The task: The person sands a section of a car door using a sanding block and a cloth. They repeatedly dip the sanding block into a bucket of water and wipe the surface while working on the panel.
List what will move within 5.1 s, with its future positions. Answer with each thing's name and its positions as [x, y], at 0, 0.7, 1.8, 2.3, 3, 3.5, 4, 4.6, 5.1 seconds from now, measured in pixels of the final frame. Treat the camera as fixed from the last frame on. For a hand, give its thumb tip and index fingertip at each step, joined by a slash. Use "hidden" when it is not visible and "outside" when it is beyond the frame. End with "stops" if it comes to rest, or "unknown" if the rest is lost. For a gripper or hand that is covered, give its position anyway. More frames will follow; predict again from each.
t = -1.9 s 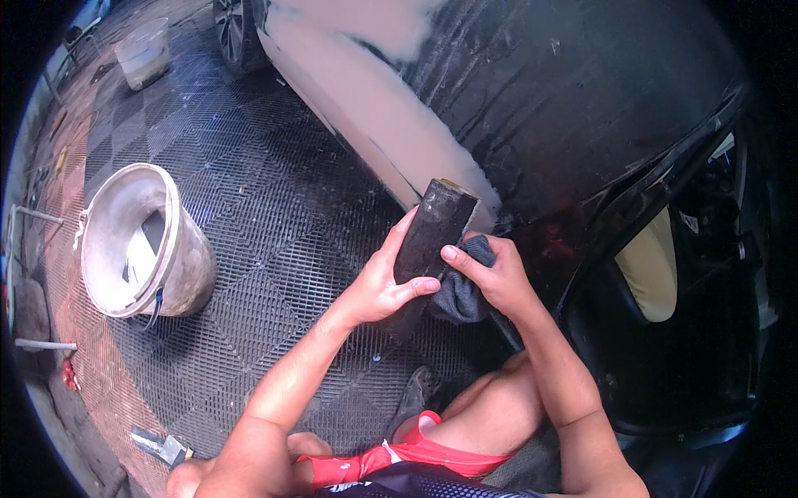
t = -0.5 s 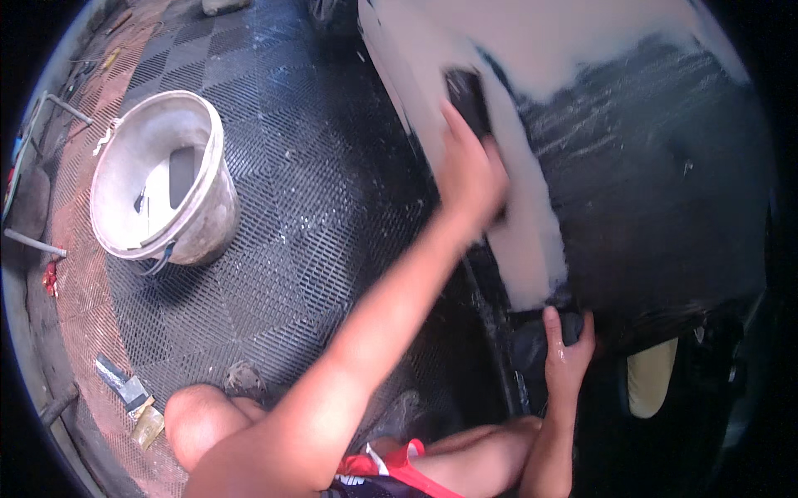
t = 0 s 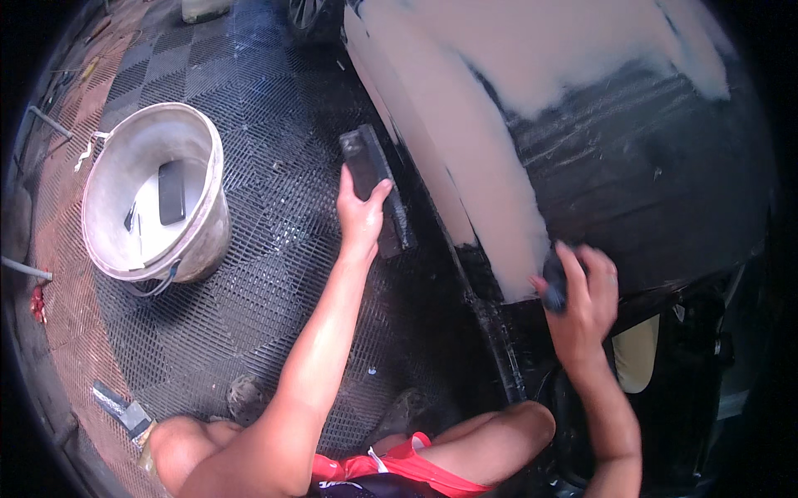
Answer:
long black sanding block: [377, 190] [338, 185] [338, 195] [329, 195] [339, 196] [388, 204] [473, 244] [461, 244] [496, 195]
dark grey cloth: [556, 281] [379, 162] [371, 195] [371, 195] [371, 195] [371, 195] [492, 262] [497, 269] [558, 321]
left hand: [387, 180]/[358, 155] [323, 172]/[324, 158] [325, 183]/[344, 174] [318, 181]/[336, 172] [329, 183]/[343, 174] [380, 197]/[383, 174] [486, 254]/[476, 200] [481, 249]/[441, 213] [505, 191]/[450, 158]
right hand: [537, 288]/[561, 249] [353, 154]/[374, 145] unknown

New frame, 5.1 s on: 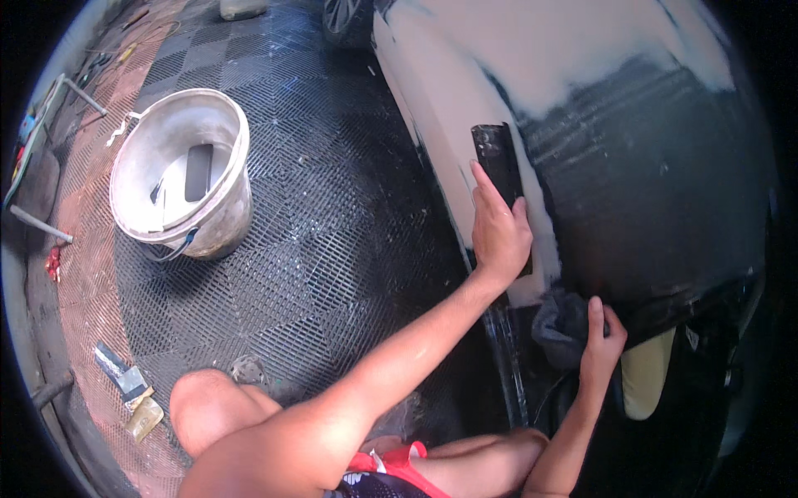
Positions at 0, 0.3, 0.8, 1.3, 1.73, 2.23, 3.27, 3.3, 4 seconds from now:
long black sanding block: [504, 193] [430, 94] [480, 180] [448, 136] [428, 124] [416, 114] [429, 116] [416, 103] [508, 178]
left hand: [513, 189]/[459, 154] [444, 98]/[391, 69] [484, 185]/[441, 137] [452, 145]/[411, 100] [439, 136]/[403, 93] [429, 127]/[394, 89] [454, 131]/[409, 93] [441, 114]/[395, 81] [507, 169]/[462, 121]
right hand: [589, 299]/[584, 306] [586, 293]/[582, 305] [586, 297]/[587, 319] [585, 290]/[589, 322] [583, 290]/[585, 318] [583, 287]/[586, 317] [589, 293]/[595, 324] stops

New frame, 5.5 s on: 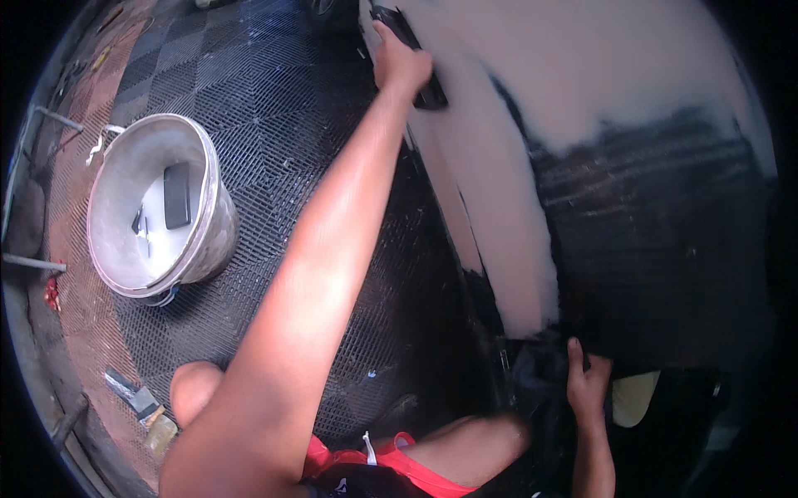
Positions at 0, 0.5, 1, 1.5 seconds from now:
long black sanding block: [410, 56] [466, 152] [424, 234] [404, 295]
dark grey cloth: [541, 371] [529, 358] [513, 395] [416, 342]
left hand: [428, 61]/[376, 27] [491, 168]/[436, 117] [444, 239]/[406, 191] [392, 294]/[411, 279]
right hand: [572, 343]/[573, 336] [564, 333]/[563, 338] [543, 381]/[528, 361] [407, 377]/[420, 325]

